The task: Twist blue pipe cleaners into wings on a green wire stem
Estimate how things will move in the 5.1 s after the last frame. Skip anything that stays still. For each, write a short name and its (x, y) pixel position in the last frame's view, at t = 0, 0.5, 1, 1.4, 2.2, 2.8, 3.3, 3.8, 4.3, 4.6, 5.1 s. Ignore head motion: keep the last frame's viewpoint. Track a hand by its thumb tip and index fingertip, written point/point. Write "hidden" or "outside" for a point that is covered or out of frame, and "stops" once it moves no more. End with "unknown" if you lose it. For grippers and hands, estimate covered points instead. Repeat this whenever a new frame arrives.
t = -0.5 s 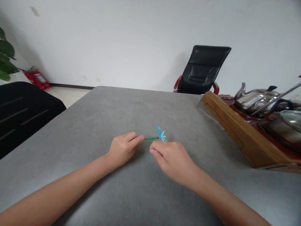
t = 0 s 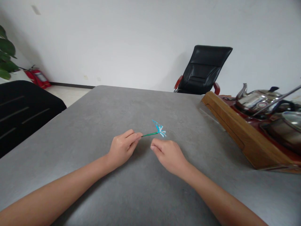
blue and white winged craft on a green wire stem: (157, 132) (166, 150) (167, 160) (162, 135) (160, 134) (168, 156) (166, 156) (161, 136) (158, 132) (163, 142) (168, 161)
thin green thread: hidden (185, 169) (204, 184) hidden hidden (194, 177) (197, 180) (189, 173) (181, 167) (178, 165) (197, 179)
left hand: (139, 139)/(143, 137) (141, 148)/(148, 147) (143, 153)/(149, 153) (139, 144)/(145, 142) (139, 141)/(144, 138) (142, 151)/(149, 151) (143, 151)/(148, 150) (138, 142)/(143, 139) (137, 139)/(142, 137) (140, 143)/(144, 142) (142, 152)/(149, 152)
right hand: (153, 147)/(154, 152) (154, 141)/(156, 146) (158, 142)/(160, 147) (156, 149)/(157, 154) (154, 145)/(155, 149) (155, 142)/(158, 145) (156, 142)/(159, 146) (156, 148)/(156, 155) (152, 148)/(154, 154) (151, 147)/(155, 149) (157, 145)/(159, 148)

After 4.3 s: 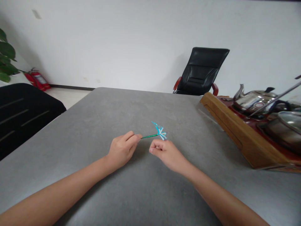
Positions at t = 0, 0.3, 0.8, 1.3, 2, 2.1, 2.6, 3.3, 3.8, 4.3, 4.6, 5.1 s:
blue and white winged craft on a green wire stem: (158, 133) (163, 143) (167, 162) (151, 147) (156, 133) (156, 132) (163, 145) (164, 156) (157, 135) (156, 133) (162, 142) (166, 161)
thin green thread: (180, 168) (177, 165) (196, 179) (199, 180) hidden hidden hidden (197, 180) hidden hidden hidden (192, 173)
left hand: (137, 141)/(141, 138) (139, 145)/(144, 143) (142, 153)/(148, 153) (140, 146)/(145, 145) (137, 140)/(141, 138) (138, 140)/(141, 138) (140, 145)/(145, 144) (142, 151)/(146, 151) (137, 141)/(141, 139) (138, 140)/(141, 139) (139, 144)/(144, 143) (142, 153)/(148, 153)
right hand: (151, 149)/(153, 155) (151, 148)/(155, 150) (156, 146)/(158, 148) (156, 144)/(156, 149) (155, 149)/(154, 153) (154, 148)/(154, 152) (152, 144)/(154, 149) (155, 143)/(156, 147) (155, 148)/(154, 152) (153, 146)/(151, 151) (152, 145)/(154, 148) (155, 143)/(157, 147)

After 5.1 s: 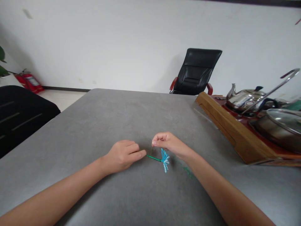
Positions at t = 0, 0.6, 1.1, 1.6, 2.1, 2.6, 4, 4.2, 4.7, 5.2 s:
blue and white winged craft on a green wire stem: (162, 160) (146, 144) (152, 132) (161, 150) (162, 158) (154, 135) (155, 139) (154, 140) (154, 141) (152, 138)
left hand: (139, 153)/(144, 153) (135, 146)/(141, 143) (134, 140)/(138, 138) (137, 149)/(143, 147) (138, 152)/(144, 152) (134, 142)/(140, 140) (146, 148)/(142, 156) (147, 149)/(142, 157) (146, 149)/(141, 158) (145, 147)/(140, 155)
right hand: (152, 143)/(154, 147) (151, 146)/(150, 151) (149, 148)/(148, 153) (149, 143)/(151, 148) (151, 143)/(153, 147) (150, 149)/(149, 153) (151, 145)/(148, 144) (151, 146)/(148, 147) (150, 147)/(148, 145) (147, 150)/(146, 154)

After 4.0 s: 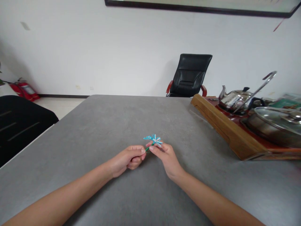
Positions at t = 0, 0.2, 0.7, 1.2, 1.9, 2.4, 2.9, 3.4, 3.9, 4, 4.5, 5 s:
blue and white winged craft on a green wire stem: (153, 141) (153, 142) (153, 143) (151, 140) (150, 139) (150, 139) (150, 139) (149, 138) (147, 136) (145, 135) (149, 138) (151, 139)
left hand: (146, 151)/(142, 158) (146, 151)/(142, 159) (146, 151)/(141, 160) (144, 150)/(140, 157) (143, 149)/(139, 156) (143, 149)/(139, 156) (143, 148)/(139, 156) (143, 148)/(139, 156) (140, 147)/(137, 154) (139, 146)/(137, 153) (142, 148)/(138, 156) (144, 151)/(141, 153)
right hand: (151, 147)/(147, 146) (150, 148)/(148, 149) (149, 149)/(147, 147) (147, 152)/(146, 156) (147, 152)/(147, 158) unknown

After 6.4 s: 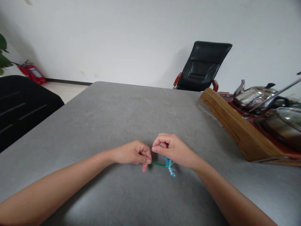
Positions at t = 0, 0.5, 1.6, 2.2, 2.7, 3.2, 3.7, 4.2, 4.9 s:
blue and white winged craft on a green wire stem: (166, 166) (157, 130) (168, 161) (160, 138) (157, 131) (163, 136) (168, 157) (153, 142) (158, 130)
thin green thread: hidden (150, 142) hidden hidden hidden hidden (157, 145) hidden hidden
left hand: (152, 162)/(149, 166) (148, 137)/(146, 141) (151, 155)/(154, 157) (143, 142)/(146, 141) (144, 136)/(145, 138) (150, 144)/(147, 145) (148, 149)/(153, 151) (143, 143)/(148, 142) (142, 135)/(144, 136)
right hand: (153, 148)/(155, 153) (156, 149)/(155, 154) (157, 142)/(159, 146) (156, 148)/(155, 153) (157, 147)/(158, 152) (157, 142)/(157, 146) (158, 140)/(159, 143) (158, 140)/(157, 144) (155, 147)/(154, 152)

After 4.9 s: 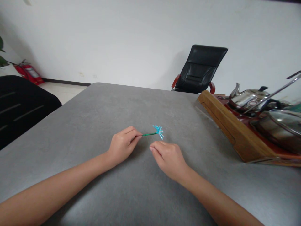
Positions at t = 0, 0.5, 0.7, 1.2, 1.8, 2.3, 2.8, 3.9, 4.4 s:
blue and white winged craft on a green wire stem: (156, 132) (159, 133) (160, 134) (160, 135) (161, 135) (161, 137) hidden (166, 156) (159, 136)
left hand: (140, 137)/(142, 138) (143, 139)/(144, 141) (144, 140)/(145, 142) stops
right hand: (153, 148)/(152, 153) (153, 143)/(153, 147) (153, 143)/(153, 146) (153, 143)/(153, 146) (153, 142)/(154, 147) (153, 142)/(155, 147) (153, 142)/(153, 146) (156, 141)/(158, 145) (155, 148)/(154, 154)

